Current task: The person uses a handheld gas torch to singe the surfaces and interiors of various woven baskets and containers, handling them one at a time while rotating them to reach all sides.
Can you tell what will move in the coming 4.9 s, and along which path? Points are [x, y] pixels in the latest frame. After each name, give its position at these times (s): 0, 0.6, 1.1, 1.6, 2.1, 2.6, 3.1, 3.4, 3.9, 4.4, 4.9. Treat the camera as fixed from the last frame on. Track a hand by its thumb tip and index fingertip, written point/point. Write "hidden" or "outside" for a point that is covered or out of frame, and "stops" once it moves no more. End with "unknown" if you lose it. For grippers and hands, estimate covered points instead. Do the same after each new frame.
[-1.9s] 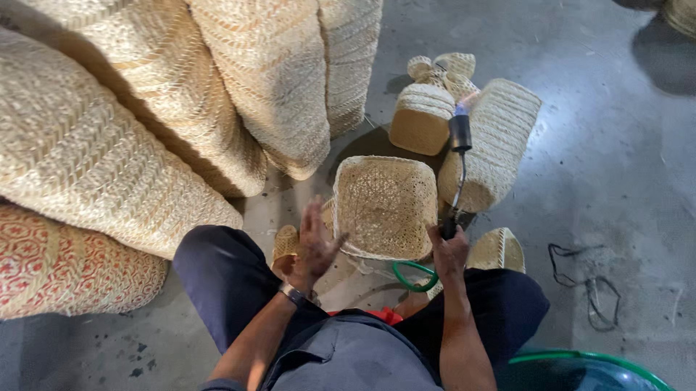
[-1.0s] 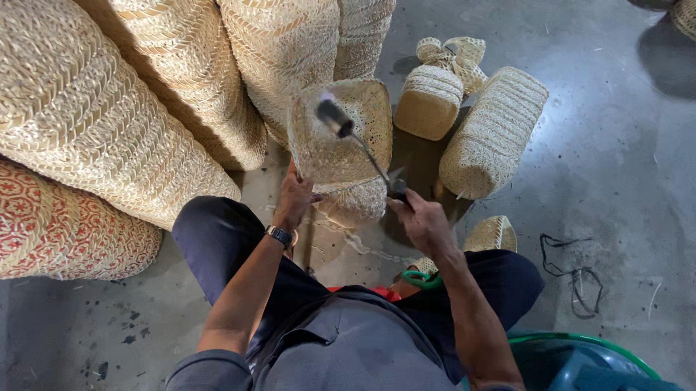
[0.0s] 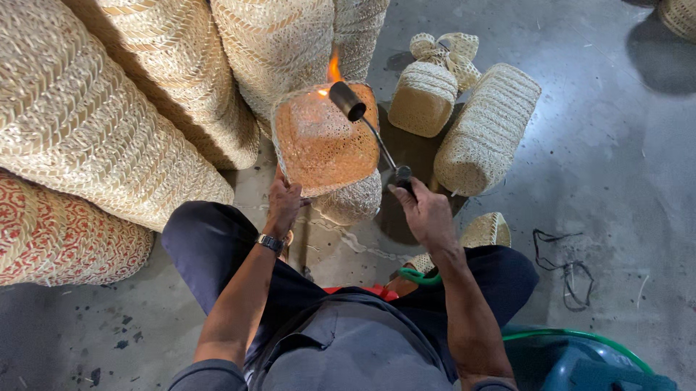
gas torch with green hose: [378, 141] [400, 160] [395, 162] [380, 158] [426, 124] [521, 82] [613, 161] [561, 76] [498, 45] [456, 52] [442, 102]
square domed woven basket with loop: [325, 138] [318, 132] [301, 115] [306, 117] [330, 135] [402, 159] [450, 217] [415, 159] [393, 125] [373, 138] [344, 128]
left hand: [297, 185]/[289, 160] [293, 179]/[292, 172] [288, 169]/[284, 157] [295, 176]/[291, 164] [329, 191]/[336, 189] [325, 220]/[336, 215] [268, 238]/[303, 221] [273, 213]/[285, 163] [289, 163]/[285, 136] [322, 90]/[315, 47] [288, 143]/[290, 149]
right hand: [395, 187]/[402, 180] [415, 203]/[417, 200] [413, 206]/[412, 204] [400, 204]/[399, 199] [398, 177]/[407, 190] [472, 154]/[480, 155] [539, 200]/[549, 196] [497, 148]/[507, 146] [462, 108]/[486, 125] [436, 105]/[457, 110] [443, 146]/[438, 144]

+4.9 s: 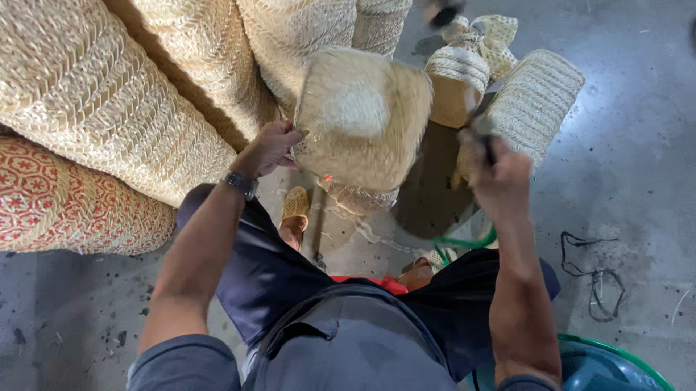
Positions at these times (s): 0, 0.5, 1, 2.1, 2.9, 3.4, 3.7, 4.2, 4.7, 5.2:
gas torch with green hose: [468, 98] [372, 140] [356, 126] [401, 109] [368, 157] [376, 169] [409, 149] [380, 121] [378, 146] [385, 131]
square domed woven basket with loop: [362, 119] [353, 107] [342, 103] [330, 98] [335, 90] [326, 89] [311, 87] [339, 103] [348, 111] [348, 116]
left hand: [303, 132]/[305, 138] [304, 147]/[308, 136] [311, 152]/[316, 142] [308, 154]/[308, 136] [308, 152]/[308, 129] [304, 147]/[295, 118] [297, 148]/[282, 118] [309, 152]/[312, 141] [309, 150]/[314, 144] [299, 126]/[292, 124]
right hand: [465, 146]/[460, 143] [393, 180]/[405, 177] [379, 173]/[391, 170] [412, 158]/[422, 162] [385, 192]/[402, 198] [395, 206]/[405, 205] [417, 196]/[427, 204] [402, 174]/[406, 173] [394, 187]/[404, 181] [414, 188]/[412, 177]

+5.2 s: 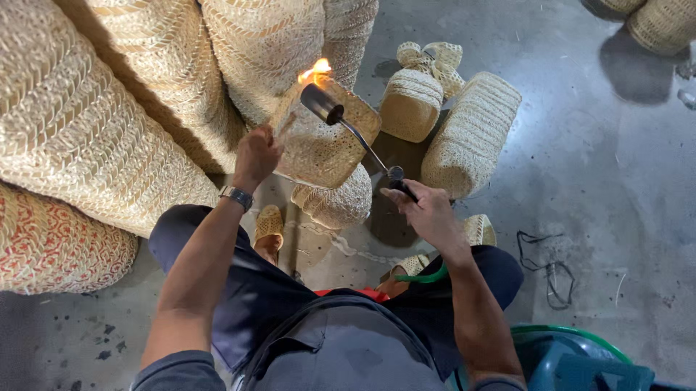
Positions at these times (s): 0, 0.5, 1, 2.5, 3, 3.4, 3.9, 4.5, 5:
gas torch with green hose: [362, 142] [404, 158] [442, 157] [376, 163] [406, 146] [409, 143] [408, 153] [403, 152] [389, 153]
square domed woven basket with loop: [323, 133] [308, 138] [306, 145] [287, 136] [256, 130] [253, 131] [249, 119] [255, 91] [260, 96]
left hand: [276, 143]/[268, 141] [281, 105]/[277, 106] [321, 134]/[303, 111] [245, 122]/[241, 125] [181, 111]/[192, 119] [173, 116]/[188, 101] [174, 121]/[196, 107] [185, 120]/[211, 103] [180, 110]/[201, 97]
right hand: [392, 194]/[389, 184] [427, 207]/[423, 211] [450, 204]/[450, 226] [423, 199]/[438, 217] [448, 192]/[458, 213] [455, 189]/[457, 206] [451, 195]/[461, 215] [439, 197]/[445, 217] [430, 200]/[434, 213]

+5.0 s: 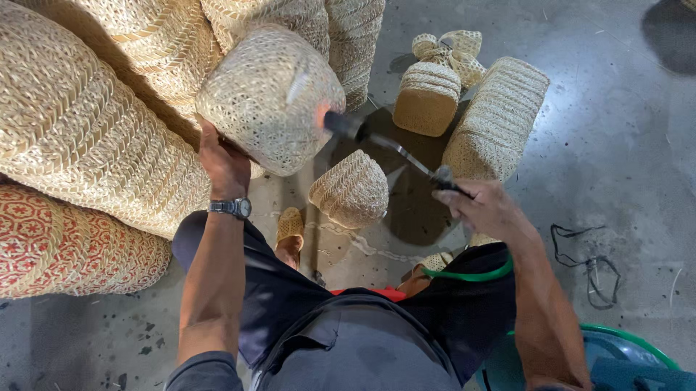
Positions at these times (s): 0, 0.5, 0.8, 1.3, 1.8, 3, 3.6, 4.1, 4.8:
gas torch with green hose: [400, 151] [411, 135] [395, 136] [385, 162] [403, 160] [415, 148] [516, 80] [520, 63] outside
square domed woven basket with loop: [272, 100] [281, 105] [298, 107] [298, 112] [289, 117] [303, 96] [302, 70] [275, 56] [281, 43]
left hand: [197, 119]/[216, 105] [220, 120]/[231, 127] [253, 123]/[263, 127] [256, 123]/[269, 115] [242, 133]/[249, 120] [283, 124]/[283, 117] [327, 163]/[330, 156] [318, 150]/[325, 135] [313, 164]/[319, 146]
right hand: [444, 198]/[449, 211] [451, 181]/[462, 201] [441, 182]/[446, 196] [432, 203]/[425, 199] [444, 204]/[441, 210] [460, 192]/[471, 213] [504, 146]/[496, 164] [501, 130]/[494, 154] [463, 85]/[470, 91]

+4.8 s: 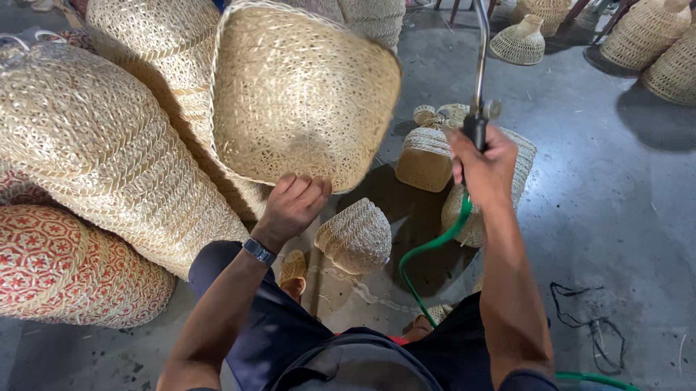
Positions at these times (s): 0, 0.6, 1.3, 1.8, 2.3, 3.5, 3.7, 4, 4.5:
gas torch with green hose: [481, 65] [438, 43] [421, 54] [434, 68] [449, 81] [489, 68] [476, 73] [445, 126] [461, 85]
square domed woven basket with loop: [302, 96] [327, 96] [284, 101] [289, 107] [270, 120] [329, 115] [320, 109] [331, 105] [329, 110]
left hand: [321, 196]/[328, 180] [306, 190]/[287, 160] [276, 167]/[273, 142] [275, 163]/[256, 139] [281, 160]/[261, 150] [303, 168]/[298, 159] [304, 164]/[303, 158] [303, 171]/[311, 164] [317, 173]/[325, 152]
right hand: [451, 134]/[456, 139] [419, 102]/[437, 107] [377, 125]/[398, 115] [393, 118]/[407, 124] [392, 129]/[403, 123] [399, 139]/[415, 140] [397, 136]/[409, 136] [398, 128]/[411, 132] [401, 134]/[413, 135]

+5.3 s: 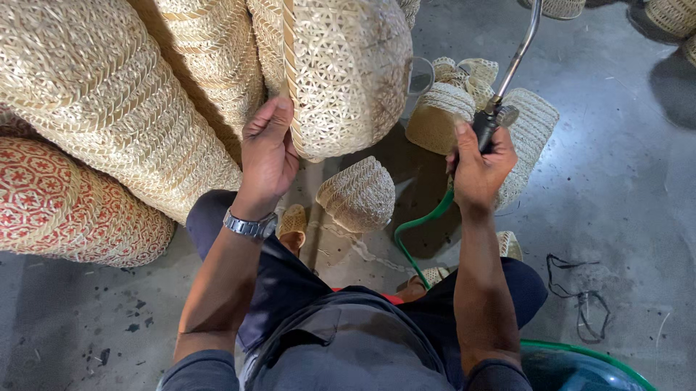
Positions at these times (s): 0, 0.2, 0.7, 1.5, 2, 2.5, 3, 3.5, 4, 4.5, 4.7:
gas torch with green hose: [519, 54] [519, 55] [529, 72] [547, 86] [514, 91] [502, 97] [508, 97] [523, 97] [528, 100] [481, 127] [464, 147]
square domed woven basket with loop: [348, 74] [336, 72] [315, 39] outside outside outside outside outside outside hidden hidden
short nested stack of woven baskets: [357, 194] [357, 194] [357, 194] [357, 194] [357, 194] [357, 194] [357, 194] [357, 194] [367, 195] [377, 179] [394, 173]
left hand: [280, 102]/[294, 94] [277, 103]/[286, 93] [263, 72]/[275, 55] outside outside unknown
right hand: [462, 121]/[465, 132] [461, 124]/[463, 133] [473, 138]/[476, 148] [496, 142]/[492, 149] [475, 141]/[476, 150] [468, 143]/[468, 154] [472, 142]/[471, 152] [486, 142]/[486, 154] [492, 143]/[493, 153] [453, 167]/[463, 178] [435, 184]/[453, 188]

